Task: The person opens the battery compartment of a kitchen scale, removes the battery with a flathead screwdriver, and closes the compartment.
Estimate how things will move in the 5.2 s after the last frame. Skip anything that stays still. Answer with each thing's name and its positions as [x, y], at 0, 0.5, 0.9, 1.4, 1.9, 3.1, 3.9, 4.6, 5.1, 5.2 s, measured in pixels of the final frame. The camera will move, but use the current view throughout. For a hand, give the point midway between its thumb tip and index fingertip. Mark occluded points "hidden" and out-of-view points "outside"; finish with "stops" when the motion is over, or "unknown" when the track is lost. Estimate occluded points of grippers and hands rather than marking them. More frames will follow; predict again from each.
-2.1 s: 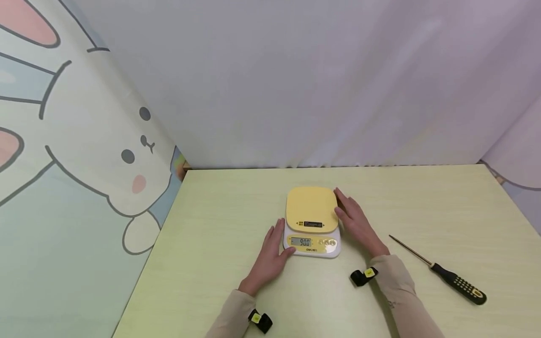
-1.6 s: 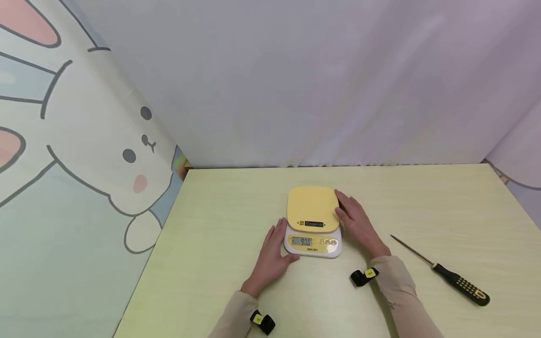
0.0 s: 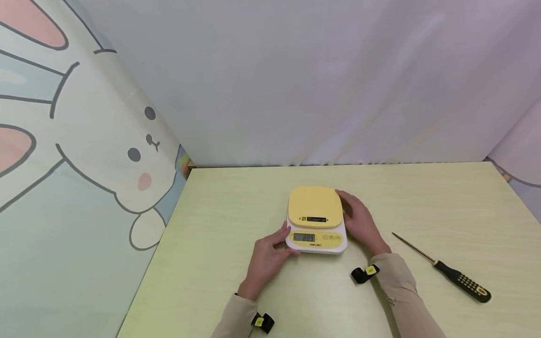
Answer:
yellow and white kitchen scale: [316, 221] [320, 218] [320, 206] [320, 207] [319, 207] [313, 217] stops
white battery cover: hidden hidden hidden [302, 214] [304, 215] [299, 221] [304, 226] [322, 228] [326, 225] [327, 225]
left hand: [296, 241] [295, 230] [291, 202] [291, 182] [296, 171] [292, 182] [288, 191] [281, 223] [283, 233] [284, 234]
right hand: [341, 202] [342, 205] [346, 216] [344, 228] [346, 233] [342, 230] [348, 225] [345, 197] [338, 190] [339, 191]

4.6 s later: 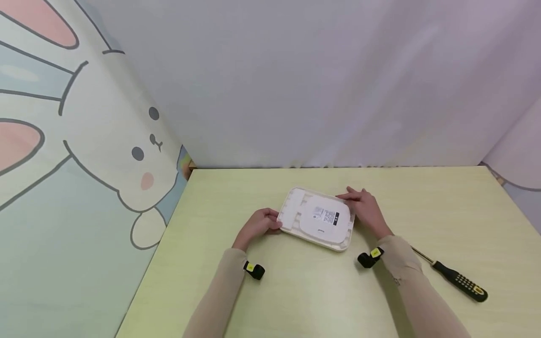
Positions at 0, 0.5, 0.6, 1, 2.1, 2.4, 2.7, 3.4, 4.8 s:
black and yellow screwdriver: [440, 268] [440, 268] [440, 268] [440, 268] [440, 268] [440, 268] [440, 268] [440, 268] [394, 221]
white battery cover: [322, 229] [326, 226] [326, 226] [327, 225] [323, 223] [322, 223] [323, 216] [357, 215] [360, 225]
left hand: [282, 223] [283, 233] stops
right hand: [344, 199] [338, 192] [339, 192] [334, 192] [324, 222] [323, 221] [326, 217] [370, 218] [415, 220]

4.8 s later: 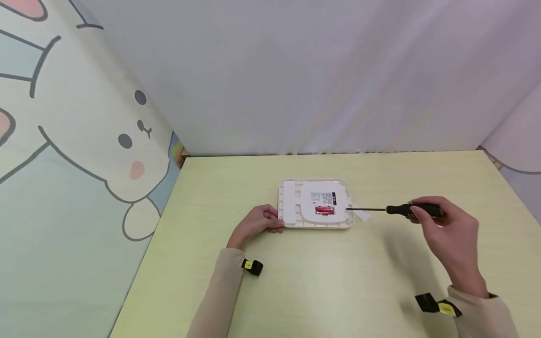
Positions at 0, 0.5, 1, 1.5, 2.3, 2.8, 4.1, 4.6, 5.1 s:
black and yellow screwdriver: [396, 209] [374, 201] [342, 192] [338, 184] [379, 207] [351, 191] [377, 202] [364, 199] [342, 189]
right hand: [418, 208] [387, 197] [347, 186] [341, 182] [401, 202] [361, 182] [398, 193] [379, 190] [346, 182]

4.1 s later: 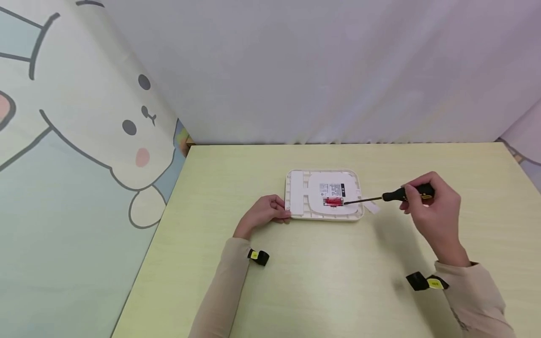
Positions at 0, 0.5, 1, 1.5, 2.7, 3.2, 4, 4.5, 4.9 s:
black and yellow screwdriver: [391, 196] [377, 194] [355, 182] [392, 201] [394, 207] [395, 209] [375, 188] [430, 188] [455, 195]
small red battery: [334, 204] [334, 204] [334, 204] [334, 204] [320, 198] [320, 191] stops
right hand: [413, 187] [393, 184] [359, 175] [415, 194] [421, 204] [421, 207] [397, 188] [451, 194] [481, 203]

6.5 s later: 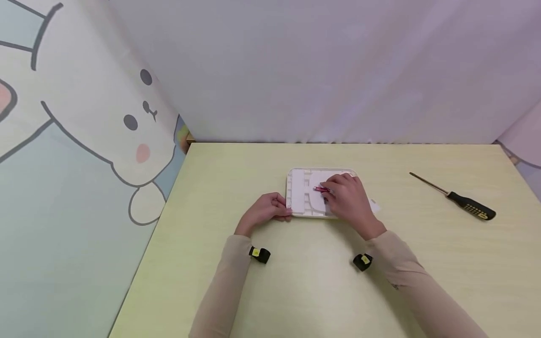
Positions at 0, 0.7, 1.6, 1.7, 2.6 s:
small red battery: [321, 189] [321, 191] [401, 176] [401, 178] [398, 180]
right hand: [323, 190] [325, 191] [407, 177] [408, 179] [405, 182]

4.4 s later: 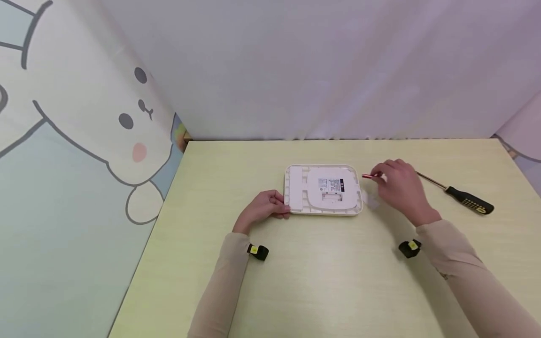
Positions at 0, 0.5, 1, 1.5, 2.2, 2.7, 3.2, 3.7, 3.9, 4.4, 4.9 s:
white battery cover: [371, 200] [371, 200] [371, 200] [376, 194] [332, 195] [329, 194] [329, 194] [327, 197] [328, 197] [332, 198] [332, 201]
small red battery: [370, 177] [388, 183] hidden hidden [391, 182] stops
right hand: [378, 178] [398, 185] [387, 189] [385, 192] [342, 194] [336, 201] [334, 203] [339, 205] [340, 206] [364, 179] [359, 181]

